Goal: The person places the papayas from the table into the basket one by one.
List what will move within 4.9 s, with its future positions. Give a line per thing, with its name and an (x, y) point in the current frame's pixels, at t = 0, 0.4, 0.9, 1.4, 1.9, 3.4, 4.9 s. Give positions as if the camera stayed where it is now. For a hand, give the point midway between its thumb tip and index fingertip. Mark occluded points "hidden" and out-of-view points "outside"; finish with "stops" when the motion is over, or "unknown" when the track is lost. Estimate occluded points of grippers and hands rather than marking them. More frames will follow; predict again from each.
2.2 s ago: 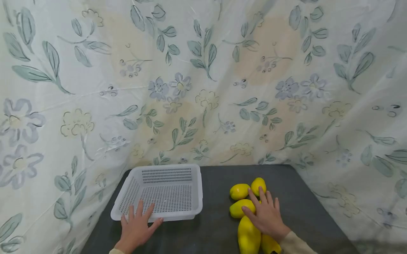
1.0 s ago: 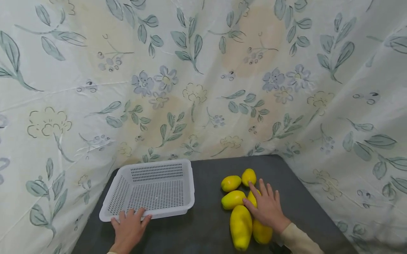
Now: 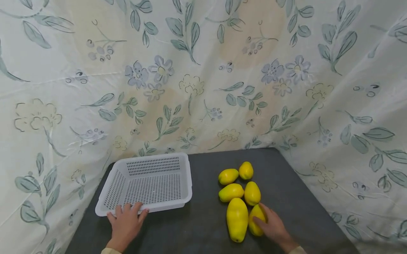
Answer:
medium yellow papaya: (258, 220) (257, 221) (265, 188) (260, 182) (205, 175) (137, 200) (137, 200)
right hand: (258, 210) (257, 210) (267, 179) (261, 172) (204, 167) (167, 178) (272, 182)

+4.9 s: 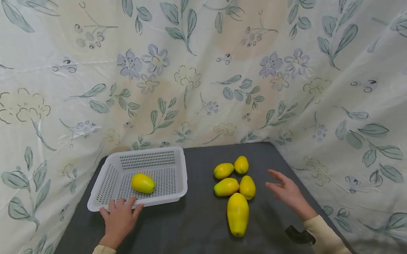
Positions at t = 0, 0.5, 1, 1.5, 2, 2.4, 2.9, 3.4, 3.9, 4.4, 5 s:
large yellow papaya: (238, 214) (238, 214) (238, 214) (236, 214) (235, 214) (235, 201) (233, 166) (229, 163) (209, 166) (163, 176) (135, 183)
right hand: (268, 177) (258, 186) (243, 202) (238, 204) (239, 204) (240, 189) (238, 155) (235, 151) (214, 155) (173, 165) (176, 164)

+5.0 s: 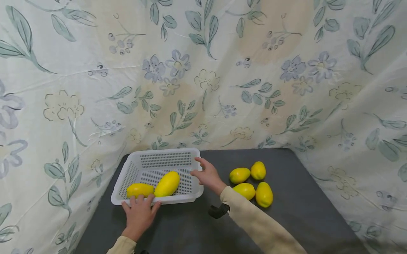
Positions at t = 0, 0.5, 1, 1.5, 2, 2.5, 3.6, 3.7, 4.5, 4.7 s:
right hand: (194, 165) (194, 166) (206, 167) (249, 170) (278, 175) (279, 175) (270, 187) (270, 187) (265, 189) (266, 189)

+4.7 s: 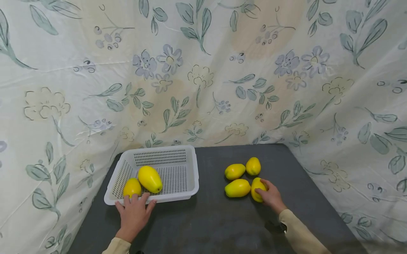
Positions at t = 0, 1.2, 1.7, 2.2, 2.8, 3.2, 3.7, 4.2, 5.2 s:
plump yellow papaya: (258, 190) (254, 162) (230, 161) (191, 169) (182, 172) (181, 173) (175, 166) stops
right hand: (261, 185) (256, 157) (232, 157) (191, 165) (181, 169) (180, 169) (182, 168) (185, 168) (234, 163)

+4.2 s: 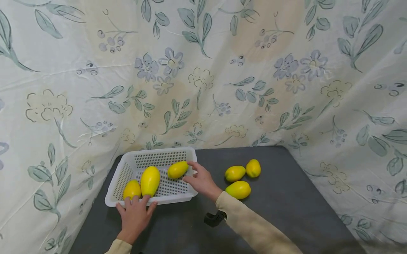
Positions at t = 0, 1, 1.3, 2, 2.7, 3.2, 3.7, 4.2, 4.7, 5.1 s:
yellow papaya with green tip: (238, 190) (238, 190) (238, 190) (238, 190) (238, 190) (238, 190) (238, 190) (237, 192) (236, 192) (241, 177)
right hand: (186, 170) (234, 165) (255, 165) (255, 168) (246, 181) (244, 183) (244, 183) (244, 186) (243, 185) (250, 172)

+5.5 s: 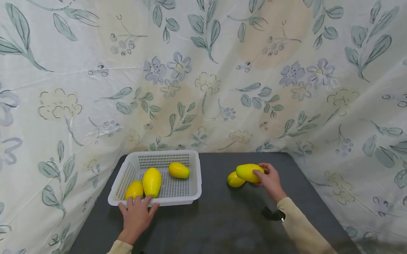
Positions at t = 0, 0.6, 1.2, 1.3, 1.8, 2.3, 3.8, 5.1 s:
yellow papaya with green tip: (250, 173) (248, 158) (241, 151) (235, 153) (196, 167) (185, 175) (167, 187) (167, 187)
right hand: (258, 167) (257, 153) (248, 146) (242, 148) (202, 161) (190, 169) (248, 158) (247, 168)

